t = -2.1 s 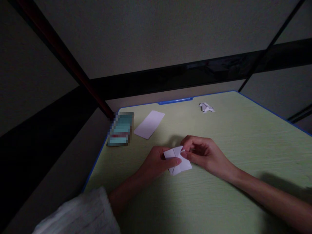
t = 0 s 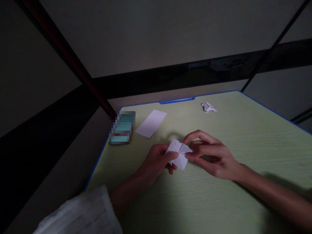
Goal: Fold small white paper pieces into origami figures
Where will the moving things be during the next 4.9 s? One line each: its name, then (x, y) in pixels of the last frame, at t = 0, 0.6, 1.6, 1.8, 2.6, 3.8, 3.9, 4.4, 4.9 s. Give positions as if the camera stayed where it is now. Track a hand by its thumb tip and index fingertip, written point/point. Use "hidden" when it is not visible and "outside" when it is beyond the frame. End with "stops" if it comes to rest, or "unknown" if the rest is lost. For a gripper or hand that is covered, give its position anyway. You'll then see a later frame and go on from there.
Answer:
folded white paper square: (178, 154) (177, 155) (176, 157) (174, 155) (173, 148) stops
left hand: (180, 153)/(181, 158) (180, 156)/(181, 158) (183, 157)/(182, 162) (181, 153)/(180, 158) (178, 146)/(180, 148) (178, 146)/(180, 149) (177, 146)/(179, 150) (178, 145)/(180, 149) (176, 147)/(177, 153)
right hand: (190, 157)/(190, 166) (190, 159)/(183, 164) (190, 163)/(190, 170) (188, 157)/(185, 162) (183, 151)/(185, 154) (182, 151)/(186, 150) (183, 151)/(187, 151) (183, 151)/(188, 152) (180, 153)/(183, 150)

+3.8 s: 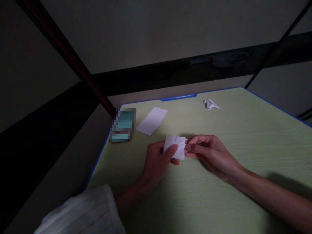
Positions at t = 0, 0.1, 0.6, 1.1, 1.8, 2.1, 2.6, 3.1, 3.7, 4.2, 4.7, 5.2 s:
folded white paper square: (175, 147) (175, 147) (175, 148) (174, 147) (178, 152) (179, 153) (181, 157) (182, 159) (183, 161) (185, 162) (183, 160) (179, 154)
left hand: (180, 144)/(181, 147) (179, 144)/(181, 148) (180, 143)/(182, 147) (178, 145)/(179, 151) (184, 150)/(186, 153) (184, 151)/(186, 155) (187, 157)/(189, 162) (187, 158)/(186, 163) (186, 160)/(188, 168) (187, 161)/(186, 169) (185, 160)/(187, 166) (180, 155)/(181, 160)
right hand: (185, 149)/(189, 148) (185, 149)/(189, 149) (185, 150)/(190, 150) (182, 151)/(185, 148) (184, 154)/(189, 158) (188, 151)/(190, 157) (184, 158)/(190, 163) (189, 159)/(193, 164) (191, 160)/(195, 165) (188, 162)/(197, 167) (193, 160)/(197, 164) (197, 152)/(197, 151)

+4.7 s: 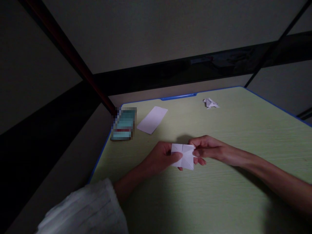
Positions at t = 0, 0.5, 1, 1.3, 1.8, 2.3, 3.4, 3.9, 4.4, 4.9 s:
left hand: (184, 156)/(187, 162) (180, 152)/(181, 157) (184, 156)/(183, 159) (183, 153)/(182, 155) (183, 154)/(184, 150) (185, 151)/(184, 154) (183, 155)/(181, 160) (184, 151)/(181, 158) stops
right hand: (192, 156)/(196, 159) (196, 148)/(195, 147) (190, 154)/(187, 151) (191, 151)/(185, 146) (188, 149)/(184, 145) (190, 150)/(185, 148) (185, 151)/(185, 151) (184, 149)/(184, 148) (184, 150)/(187, 148) (184, 149)/(188, 147)

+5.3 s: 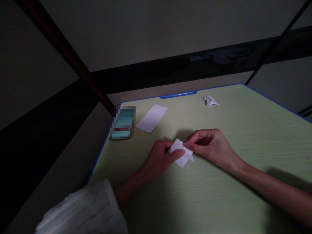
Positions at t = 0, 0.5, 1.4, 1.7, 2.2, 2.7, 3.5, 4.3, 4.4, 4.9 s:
left hand: (185, 151)/(183, 157) (183, 150)/(182, 157) (183, 149)/(183, 156) (183, 149)/(183, 157) (183, 149)/(183, 158) (183, 150)/(182, 158) (183, 149)/(182, 154) (183, 156)/(180, 161) (184, 157)/(180, 161) (185, 160)/(181, 164)
right hand: (184, 148)/(188, 149) (184, 144)/(186, 146) (183, 143)/(185, 146) (183, 143)/(185, 146) (182, 143)/(186, 146) (182, 149)/(189, 152) (184, 148)/(191, 150) (189, 154)/(193, 160) (189, 154)/(193, 160) (189, 160)/(192, 162)

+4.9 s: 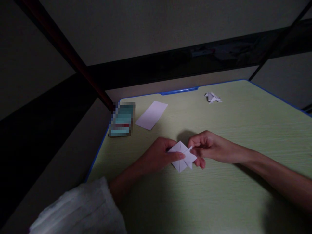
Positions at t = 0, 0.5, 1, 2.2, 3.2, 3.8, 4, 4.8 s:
folded white paper square: (181, 156) (180, 156) (185, 165) (186, 159) (179, 144) (180, 148) stops
left hand: (186, 157)/(181, 161) (185, 156)/(179, 160) (189, 166)/(179, 168) (190, 158)/(186, 159) (182, 144)/(181, 143) (183, 149)/(183, 148) (183, 149)/(184, 150) (179, 145)/(182, 151)
right hand: (190, 157)/(193, 159) (191, 157)/(194, 152) (190, 159)/(204, 166) (182, 148)/(192, 154) (188, 142)/(187, 136) (190, 147)/(185, 149) (189, 148)/(184, 151) (182, 143)/(184, 143)

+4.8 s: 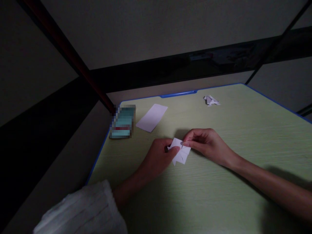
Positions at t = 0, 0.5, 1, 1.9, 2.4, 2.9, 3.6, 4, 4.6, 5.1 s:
left hand: (180, 147)/(182, 153) (182, 149)/(183, 154) (182, 147)/(182, 154) (181, 146)/(180, 153) (182, 147)/(181, 154) (180, 145)/(176, 157) (181, 146)/(178, 156) (180, 147)/(178, 157) (184, 149)/(184, 157) (187, 151)/(185, 158)
right hand: (182, 146)/(185, 146) (182, 142)/(185, 147) (181, 143)/(185, 147) (183, 141)/(184, 146) (182, 139)/(186, 144) (181, 139)/(185, 144) (182, 141)/(184, 146) (179, 142)/(185, 148) (181, 150)/(187, 150) (183, 149)/(191, 153)

